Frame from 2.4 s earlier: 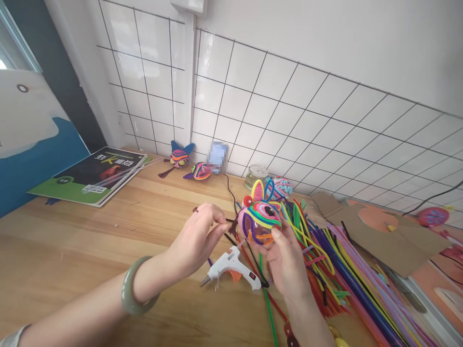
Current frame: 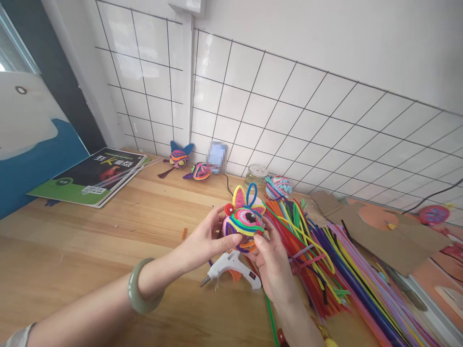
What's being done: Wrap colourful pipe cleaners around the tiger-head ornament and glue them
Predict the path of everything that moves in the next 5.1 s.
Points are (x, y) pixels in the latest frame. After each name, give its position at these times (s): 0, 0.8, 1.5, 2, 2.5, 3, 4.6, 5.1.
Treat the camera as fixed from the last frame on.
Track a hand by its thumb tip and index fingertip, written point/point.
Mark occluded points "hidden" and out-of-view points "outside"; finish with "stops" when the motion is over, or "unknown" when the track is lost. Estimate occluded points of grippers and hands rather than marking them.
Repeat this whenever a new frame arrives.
colourful tiger-head ornament: (245, 225) (238, 228) (229, 216) (233, 219) (237, 223) (227, 209) (230, 223) (213, 203)
left hand: (244, 236)/(241, 210) (244, 236)/(236, 220) (217, 203)/(232, 208) (220, 208)/(234, 211) (231, 224)/(235, 214) (223, 211)/(221, 198) (236, 247)/(217, 194) (218, 209)/(212, 190)
right hand: (255, 232)/(260, 212) (248, 236)/(255, 216) (267, 238)/(263, 224) (263, 252)/(256, 236) (247, 251)/(247, 252) (283, 241)/(279, 247) (228, 270)/(227, 276) unknown

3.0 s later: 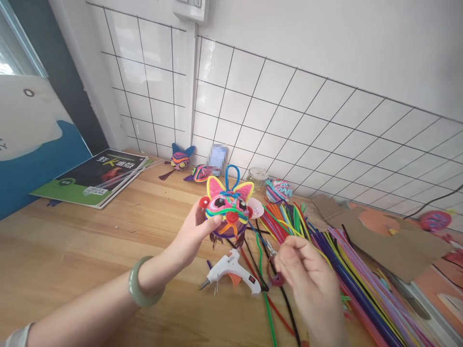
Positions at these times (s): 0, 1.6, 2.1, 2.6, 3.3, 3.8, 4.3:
colourful tiger-head ornament: (227, 212) (230, 226) (214, 206) (226, 228) (229, 229) (200, 192) (208, 194)
left hand: (223, 214)/(222, 201) (236, 249)/(218, 196) (219, 212)/(213, 192) (234, 254)/(216, 201) (236, 254)/(220, 197) (205, 203)/(200, 178) (211, 199)/(208, 182)
right hand: (283, 244)/(279, 250) (228, 273)/(226, 279) unknown

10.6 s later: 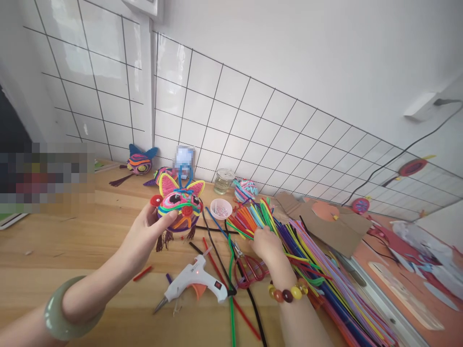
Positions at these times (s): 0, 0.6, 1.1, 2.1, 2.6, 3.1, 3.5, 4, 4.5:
colourful tiger-head ornament: (179, 207) (180, 208) (180, 208) (184, 217) (187, 221) (189, 221) (188, 223) (189, 224) (186, 220)
lilac pipe cleaner: hidden hidden hidden (251, 210) (258, 218) (248, 216) (250, 205) (272, 204) (287, 232)
left hand: (181, 207)/(178, 197) (180, 208)/(177, 200) (181, 212)/(177, 203) (191, 227)/(182, 210) (194, 231)/(185, 212) (196, 232)/(184, 213) (195, 232)/(185, 215) (195, 232)/(186, 217) (192, 225)/(184, 213)
right hand: (250, 240)/(256, 233) (255, 234)/(259, 230) (246, 232)/(250, 227) (254, 218)/(251, 218) (250, 221)/(252, 221) (247, 225)/(250, 225) (251, 216)/(247, 221) (261, 209)/(254, 209) (292, 215)/(284, 206)

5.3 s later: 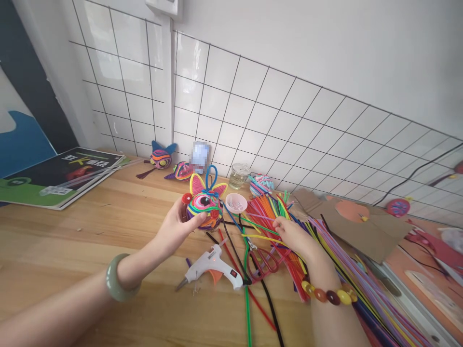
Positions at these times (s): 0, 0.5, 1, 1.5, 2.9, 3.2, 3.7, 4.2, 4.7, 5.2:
colourful tiger-head ornament: (204, 208) (204, 209) (204, 209) (204, 208) (212, 220) (214, 216) (214, 215) (217, 222) stops
lilac pipe cleaner: (266, 220) (267, 220) (286, 238) hidden (221, 227) (223, 222) (223, 218) (221, 228) (223, 227) (221, 232)
left hand: (211, 210)/(203, 202) (213, 211)/(204, 203) (210, 210)/(202, 203) (210, 209)/(202, 202) (216, 220)/(213, 209) (217, 219)/(217, 205) (220, 223)/(220, 203) (220, 233)/(216, 205) (216, 222)/(217, 207) (216, 225)/(214, 207)
right hand: (271, 232)/(273, 229) (272, 238)/(273, 235) (291, 232)/(289, 235) (283, 228)/(291, 237) (231, 238)/(217, 224) (237, 235)/(224, 220) (239, 233)/(227, 218) (234, 241)/(223, 231) (234, 244)/(221, 234) (230, 244)/(219, 239)

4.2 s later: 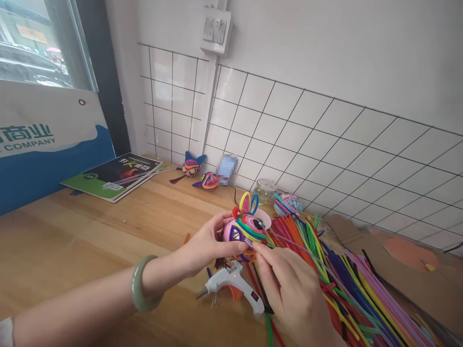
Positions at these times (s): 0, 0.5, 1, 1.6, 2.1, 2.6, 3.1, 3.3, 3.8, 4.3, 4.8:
colourful tiger-head ornament: (245, 235) (249, 235) (246, 237) (247, 239) (247, 239) (245, 238) (243, 238) (245, 239) (246, 243) (248, 245) (246, 248)
lilac pipe cleaner: (250, 242) (251, 241) (249, 245) (251, 247) (250, 249) (248, 252) (253, 250) (254, 252) (253, 256) stops
left hand: (249, 246)/(244, 218) (245, 234)/(244, 220) (245, 238)/(241, 219) (244, 235)/(245, 220) (249, 245)/(246, 221) (248, 246)/(245, 221) (243, 237)/(245, 220) (245, 240)/(247, 223) (248, 245)/(251, 226) (246, 238)/(250, 226) (243, 239)/(247, 226)
right hand: (262, 258)/(251, 245) (262, 261)/(250, 247) (259, 260)/(248, 253) (261, 260)/(253, 257) (260, 262)/(249, 255) (258, 264)/(249, 260) (267, 260)/(261, 262) (266, 258)/(261, 263) (261, 258)/(261, 264) (264, 260)/(264, 270) (259, 260)/(261, 270)

